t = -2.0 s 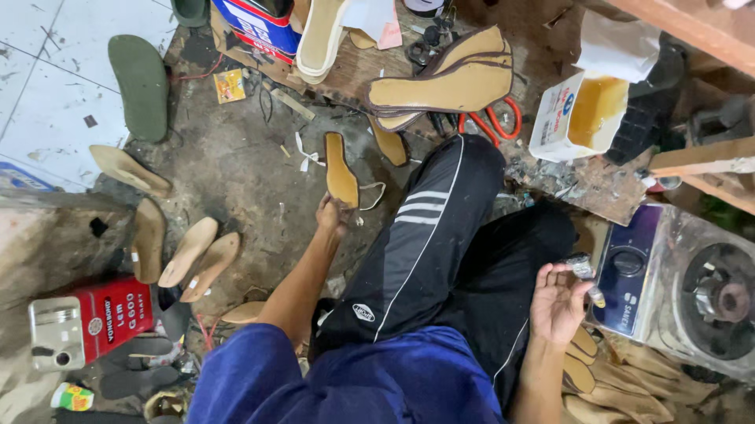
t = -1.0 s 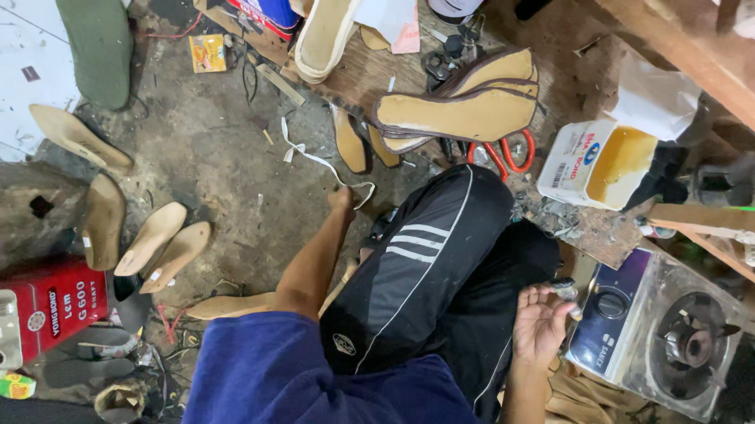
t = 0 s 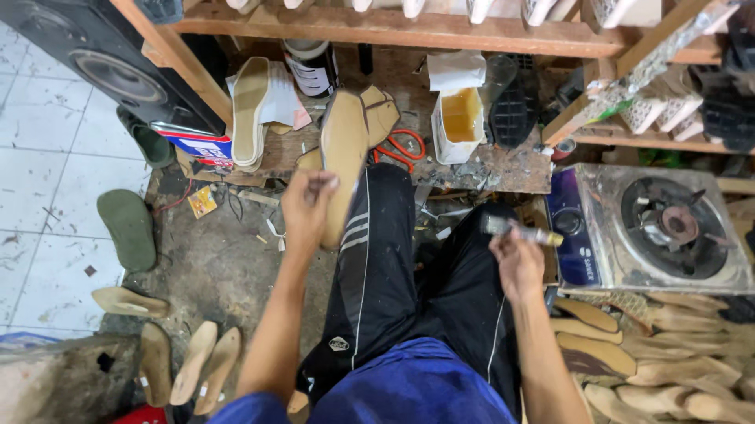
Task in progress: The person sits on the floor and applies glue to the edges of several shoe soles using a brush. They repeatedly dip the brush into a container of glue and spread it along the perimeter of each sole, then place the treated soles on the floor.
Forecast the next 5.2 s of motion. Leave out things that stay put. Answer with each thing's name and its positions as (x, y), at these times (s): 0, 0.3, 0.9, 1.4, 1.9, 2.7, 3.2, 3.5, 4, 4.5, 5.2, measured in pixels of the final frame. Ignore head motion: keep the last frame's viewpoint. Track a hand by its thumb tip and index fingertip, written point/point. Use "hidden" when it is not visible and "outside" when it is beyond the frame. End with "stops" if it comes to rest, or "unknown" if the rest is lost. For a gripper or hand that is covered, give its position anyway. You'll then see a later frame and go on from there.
glue brush with yellow-tipped handle: (521, 232) (516, 126) (505, 109) (519, 161) (444, 267) (435, 337) (456, 307) (526, 190) (488, 109) (519, 161) (412, 341)
tan sole with brown edging: (342, 165) (354, 271) (363, 268) (416, 261) (393, 211) (374, 200) (360, 191) (366, 202) (336, 264) (393, 263) (386, 229)
left hand: (336, 181)/(329, 172) (347, 275)/(348, 219) (347, 252)/(353, 210) (407, 246)/(423, 196) (381, 215)/(380, 161) (364, 191)/(353, 152) (341, 182)/(348, 151) (342, 192)/(366, 171) (281, 244)/(338, 211) (350, 269)/(401, 217) (367, 223)/(390, 180)
right hand: (517, 231)/(511, 221) (498, 134)/(506, 133) (498, 122)/(515, 119) (488, 170)/(484, 160) (418, 273)/(416, 261) (398, 312)/(402, 302) (421, 282)/(424, 274) (481, 193)/(477, 183) (477, 122)/(488, 120) (490, 171)/(489, 162) (387, 335)/(386, 319)

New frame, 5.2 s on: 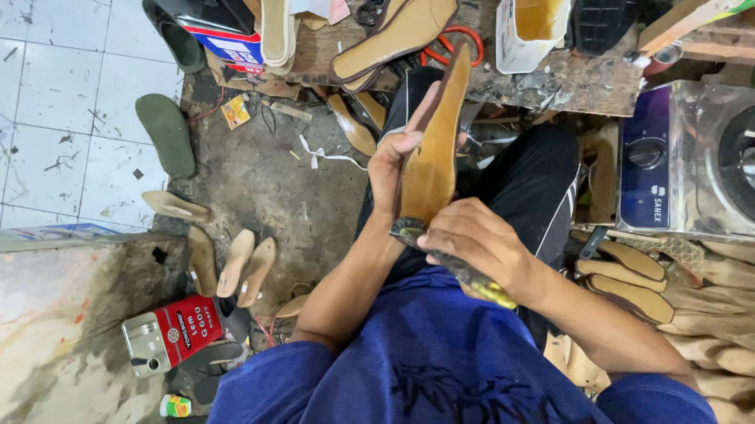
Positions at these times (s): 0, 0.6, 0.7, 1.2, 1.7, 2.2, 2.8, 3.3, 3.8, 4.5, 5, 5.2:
glue brush with yellow-tipped handle: (454, 264) (459, 257) (470, 272) (462, 231) (574, 160) (615, 123) (604, 174) (595, 164) (589, 169) (602, 147) (567, 14) outside
tan sole with brown edging: (434, 144) (400, 112) (396, 111) (432, 133) (443, 147) (440, 163) (325, 153) (334, 144) stops
tan sole with brown edging: (393, 39) (393, 39) (393, 39) (393, 39) (393, 39) (393, 39) (393, 39) (393, 39) (393, 39) (394, 85) (383, 213) (384, 203)
left hand: (414, 134)/(445, 85) (363, 104)/(393, 64) (358, 106)/(378, 58) (396, 142)/(444, 83) (407, 137)/(457, 103) (388, 217)/(394, 187) (328, 167)/(322, 152) (343, 169)/(343, 169) (330, 112)/(303, 85) (396, 90)/(387, 74) (366, 202)/(388, 161) (362, 177)/(384, 142)
right hand: (427, 256)/(428, 238) (437, 233)/(440, 226) (440, 245)/(445, 241) (448, 219)/(439, 211) (541, 174)/(539, 154) (629, 139)/(605, 128) (621, 187)/(594, 177) (610, 171)/(581, 167) (601, 171)/(581, 165) (594, 150)/(592, 136) (551, 28)/(563, 14) (588, 9)/outside

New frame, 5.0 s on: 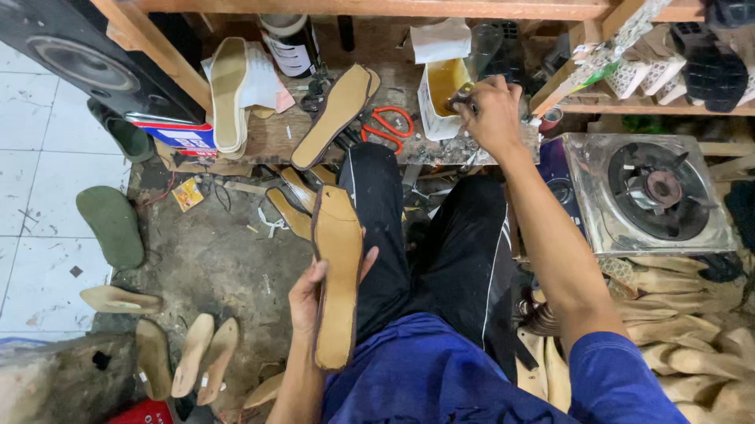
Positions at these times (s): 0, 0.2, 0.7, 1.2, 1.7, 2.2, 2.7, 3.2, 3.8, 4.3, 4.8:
glue brush with yellow-tipped handle: (465, 97) (484, 82) (501, 131) (434, 225) (418, 283) (421, 273) (477, 88) (487, 97) (464, 176) (401, 306) (427, 222)
tan sole with brown edging: (336, 277) (337, 268) (394, 243) (386, 211) (359, 202) (345, 188) (275, 168) (342, 225) (389, 214) (356, 195) (378, 191)
left hand: (321, 268)/(337, 227) (315, 244)/(331, 211) (383, 225)/(397, 178) (358, 190)/(384, 153) (346, 185)/(335, 149) (326, 172)/(327, 144) (248, 221)/(293, 167) (282, 220)/(333, 188) (346, 217)/(395, 177) (334, 186)/(351, 150) (347, 191)/(378, 151)
right hand: (455, 107)/(462, 97) (478, 94)/(483, 87) (477, 144)/(474, 134) (415, 234)/(410, 226) (392, 273)/(386, 262) (397, 259)/(392, 250) (469, 101)/(474, 90) (477, 116)/(482, 112) (434, 189)/(431, 177) (387, 297)/(379, 284) (400, 234)/(397, 225)

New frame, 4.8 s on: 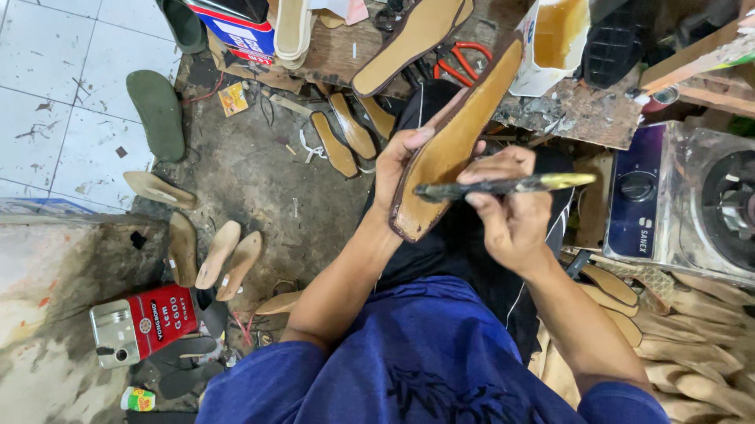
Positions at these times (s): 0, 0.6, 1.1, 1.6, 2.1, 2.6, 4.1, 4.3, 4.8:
glue brush with yellow-tipped handle: (505, 186) (440, 287) (504, 178) (585, 81) (488, 210) (545, 130) (577, 192) (572, 195) (571, 204)
tan sole with brown edging: (457, 138) (406, 112) (449, 143) (445, 164) (416, 140) (449, 177) (317, 165) stops
tan sole with brown edging: (408, 44) (408, 44) (408, 44) (408, 44) (408, 44) (408, 44) (408, 44) (414, 26) (394, 58)
left hand: (421, 129)/(467, 90) (374, 104)/(390, 62) (393, 121)/(457, 103) (407, 175)/(463, 123) (375, 138)/(420, 120) (393, 220)/(403, 189) (331, 143)/(307, 117) (377, 73)/(374, 36) (395, 83)/(387, 75)
right hand: (470, 192)/(470, 181) (421, 265)/(419, 253) (465, 176)/(467, 166) (551, 75)/(561, 69) (464, 219)/(460, 204) (582, 146)/(544, 108) (586, 196)/(570, 189) (579, 200)/(565, 192) (572, 209)/(565, 195)

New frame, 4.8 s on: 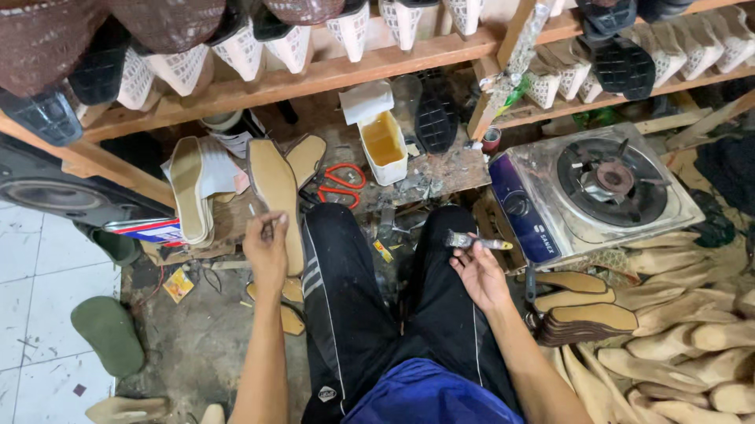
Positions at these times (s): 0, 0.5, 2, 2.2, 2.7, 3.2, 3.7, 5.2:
glue brush with yellow-tipped handle: (478, 241) (417, 139) (379, 310) (371, 361) (365, 356) (425, 152) (409, 119) (364, 342)
tan sole with brown edging: (277, 203) (316, 314) (330, 252) (321, 255) (307, 239) (293, 264) (295, 315) (291, 248)
left hand: (287, 220)/(279, 217) (298, 328)/(297, 270) (310, 254)/(294, 210) (300, 249)/(281, 214) (283, 243)/(280, 208) (248, 269)/(283, 235) (241, 316)/(280, 273) (259, 261)/(275, 229)
right hand: (480, 245)/(469, 236) (408, 151)/(410, 138) (356, 325)/(350, 315) (355, 353)/(345, 344) (344, 340)/(339, 330) (404, 168)/(403, 162) (409, 136)/(408, 127) (342, 337)/(341, 327)

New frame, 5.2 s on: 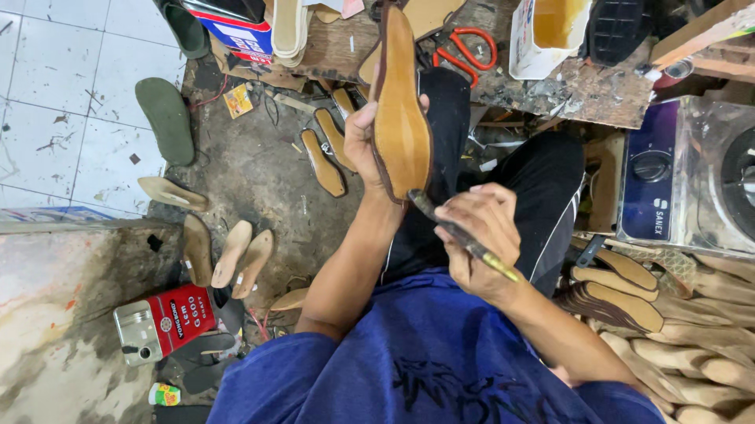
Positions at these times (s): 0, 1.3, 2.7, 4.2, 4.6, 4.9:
glue brush with yellow-tipped handle: (462, 236) (611, 106) (605, 169) (584, 176) (607, 28) (587, 9)
tan sole with brown edging: (400, 106) (466, 171) (281, 198) (321, 188) stops
tan sole with brown edging: (419, 18) (419, 18) (419, 18) (412, 45) (402, 186) (407, 185)
left hand: (370, 105)/(401, 75) (434, 160)/(484, 123) (304, 211)/(299, 206) (406, 73)/(400, 60) (383, 204)/(399, 131) (375, 184)/(393, 128)
right hand: (439, 221)/(445, 212) (566, 108)/(566, 100) (617, 178)/(601, 173) (580, 176)/(575, 163) (589, 39)/(599, 23) (573, 27)/(589, 20)

